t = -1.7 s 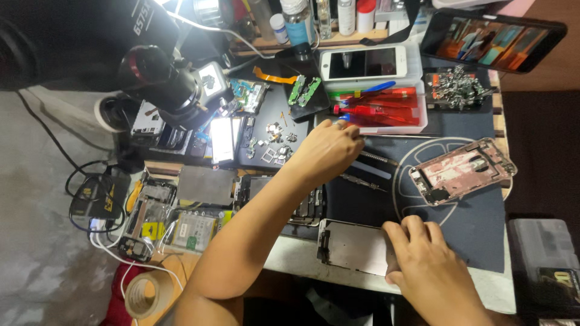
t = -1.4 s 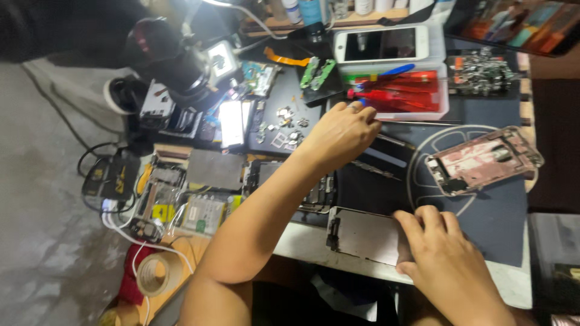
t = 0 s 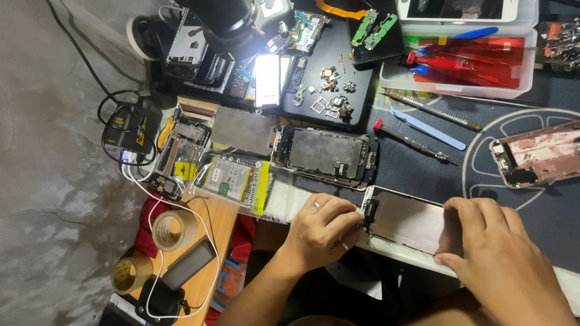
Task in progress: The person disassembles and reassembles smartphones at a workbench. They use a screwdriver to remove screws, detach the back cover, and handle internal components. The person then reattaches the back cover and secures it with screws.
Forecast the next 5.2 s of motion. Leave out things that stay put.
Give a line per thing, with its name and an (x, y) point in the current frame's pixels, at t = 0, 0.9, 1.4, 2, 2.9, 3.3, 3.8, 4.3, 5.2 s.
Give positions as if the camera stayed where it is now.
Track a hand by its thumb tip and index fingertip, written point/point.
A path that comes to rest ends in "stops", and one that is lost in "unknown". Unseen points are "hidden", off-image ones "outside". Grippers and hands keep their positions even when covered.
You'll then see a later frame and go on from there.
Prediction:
thin metal shield plate: (412, 223) (426, 228) (446, 198) (441, 198) (537, 162) (429, 211) (416, 207) (414, 202) (399, 227)
white phone screen assembly: (414, 225) (421, 224) (422, 215) (422, 214) (428, 213) (421, 216) stops
left hand: (360, 230)/(360, 216) (356, 222)/(359, 209) (364, 224)/(366, 210) (366, 222)/(371, 210) (369, 222)/(373, 210) (373, 219)/(370, 181) (369, 204)/(365, 183) (364, 203)/(360, 182) (362, 214)/(353, 182)
right hand: (438, 259)/(456, 206) (465, 232)/(470, 223) (488, 211)/(488, 199) (478, 205)/(477, 197) (570, 186)/(570, 171) (471, 217)/(469, 206) (480, 213)/(467, 190) (471, 232)/(468, 189) (449, 243)/(448, 204)

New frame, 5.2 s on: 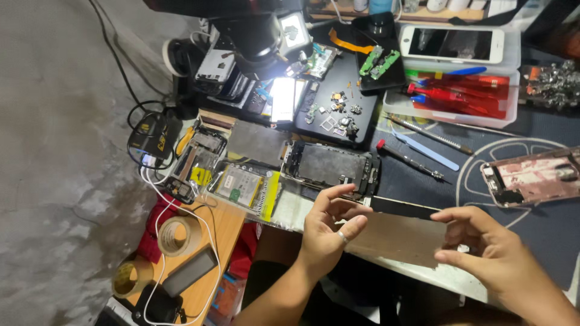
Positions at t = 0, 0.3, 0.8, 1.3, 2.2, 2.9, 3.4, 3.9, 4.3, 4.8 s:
thin metal shield plate: (395, 238) (391, 228) (372, 226) (254, 145) (264, 143) stops
white phone screen assembly: (408, 217) (408, 217) (408, 217) (408, 217) (404, 222) (433, 245) (440, 246) (430, 243) (429, 246) (436, 244)
left hand: (362, 223)/(355, 194) (359, 222)/(359, 207) (356, 252)/(370, 216) (237, 166)/(247, 141) (329, 223)/(320, 205) (372, 218)/(373, 217) (376, 212)/(377, 211) (386, 217)/(381, 215) (382, 217)/(377, 219) (396, 245)/(395, 225)
right hand: (441, 257)/(440, 221) (453, 236)/(460, 202) (411, 237)/(411, 211) (416, 227)/(416, 209) (399, 256)/(416, 199) (417, 270)/(449, 222) (423, 274)/(452, 222) (413, 282)/(441, 224) (412, 284)/(440, 222) (423, 274)/(447, 227)

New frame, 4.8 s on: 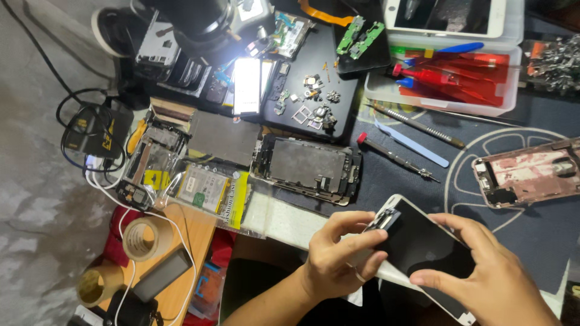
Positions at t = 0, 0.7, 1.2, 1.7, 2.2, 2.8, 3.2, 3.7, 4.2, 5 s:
white phone screen assembly: (428, 253) (431, 250) (431, 249) (423, 246) (422, 243) (419, 239) (424, 225) (428, 212) (427, 208) (447, 182)
left hand: (383, 252)/(382, 231) (384, 250)/(384, 227) (384, 245)/(388, 222) (382, 230)/(375, 221) (381, 227)/(377, 217) (379, 239)/(358, 213) (360, 232)/(360, 202) (363, 228)/(356, 188) (365, 226)/(358, 186) (380, 191)/(391, 170)
right hand: (412, 274)/(437, 218) (414, 268)/(445, 228) (418, 269)/(448, 230) (413, 269)/(444, 227) (414, 267)/(444, 224) (434, 252)/(443, 226) (441, 247)/(443, 246) (464, 239)/(509, 171) (486, 229)/(489, 187) (513, 217)/(526, 194)

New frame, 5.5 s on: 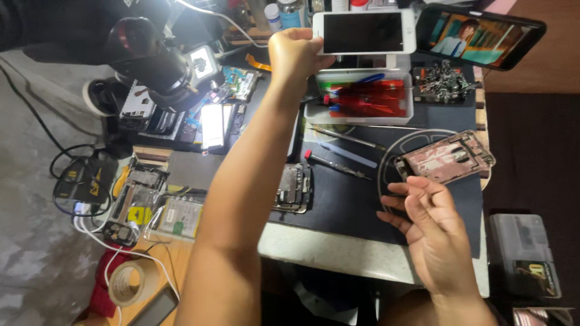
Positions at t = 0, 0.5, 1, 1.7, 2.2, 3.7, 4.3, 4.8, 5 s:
white phone screen assembly: (364, 33) (355, 49) (348, 56) stops
black phone screen assembly with metal backing: (292, 186) (292, 186) (292, 186) (252, 194) (244, 199) (341, 216) (342, 218) (336, 216) (335, 213)
left hand: (320, 38)/(318, 33) (313, 45)/(312, 41) (312, 12)/(314, 11) (245, 211)/(248, 174) (236, 191)/(239, 178) (321, 243)/(289, 198) (317, 250)/(279, 200) (314, 248)/(278, 202) (313, 245)/(274, 201)
right hand: (418, 196)/(410, 179) (414, 197)/(405, 182) (409, 200)/(403, 192) (393, 203)/(385, 211) (396, 204)/(388, 213) (382, 216)/(386, 196) (383, 213)/(381, 189) (377, 217)/(372, 204) (367, 242)/(362, 218)

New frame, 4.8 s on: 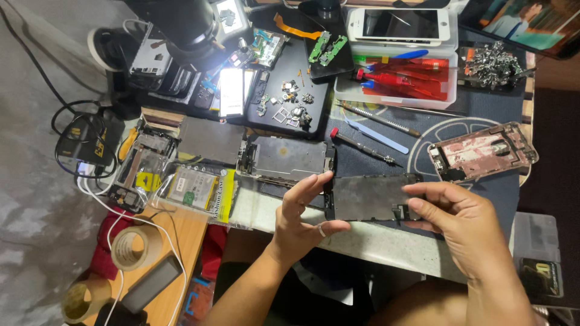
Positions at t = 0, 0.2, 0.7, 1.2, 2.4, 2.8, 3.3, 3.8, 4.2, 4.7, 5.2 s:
black phone screen assembly with metal backing: (373, 197) (372, 194) (373, 195) (372, 197) (382, 201) (380, 203) (407, 210) (413, 226) (411, 229) (407, 227) (400, 228)
left hand: (347, 228)/(315, 177) (345, 226)/(311, 176) (346, 228)/(313, 176) (347, 228)/(315, 181) (331, 213)/(328, 190) (326, 213)/(318, 181) (334, 229)/(344, 209) (337, 227)/(343, 213) (335, 224)/(338, 210) (336, 225)/(340, 206) (336, 227)/(344, 210)
right hand: (414, 202)/(409, 189) (400, 227)/(396, 202) (409, 230)/(399, 214) (415, 228)/(408, 220) (432, 203)/(423, 191) (430, 208)/(421, 196) (449, 219)/(441, 201) (449, 231)/(444, 215) (449, 234)/(446, 220) (444, 232)/(439, 217) (432, 238)/(430, 220)

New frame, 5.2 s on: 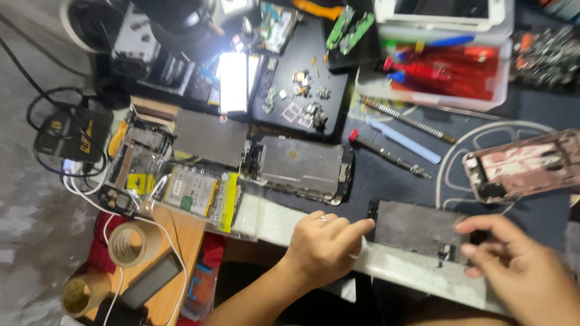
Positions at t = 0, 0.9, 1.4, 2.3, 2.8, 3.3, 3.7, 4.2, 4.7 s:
black phone screen assembly with metal backing: (424, 232) (411, 221) (400, 214) (396, 212) stops
red-capped precision screwdriver: (391, 157) (350, 185) (337, 210) (362, 214) (371, 212) (370, 210) (369, 211) (364, 213) (363, 213)
left hand: (357, 238)/(369, 221) (325, 200)/(319, 182) (336, 216)/(320, 205) (357, 215)/(358, 208) (361, 222)/(370, 214) (357, 218)/(369, 208) (365, 222)/(365, 213) (368, 219)/(363, 211) (368, 217)/(365, 207)
right hand: (462, 248)/(462, 228) (448, 237)/(467, 230) (376, 237)/(382, 195) (376, 231)/(378, 194) (375, 232)/(379, 193) (375, 232)/(379, 193) (376, 233)/(382, 194) (378, 232)/(382, 205) (377, 231)/(385, 202)

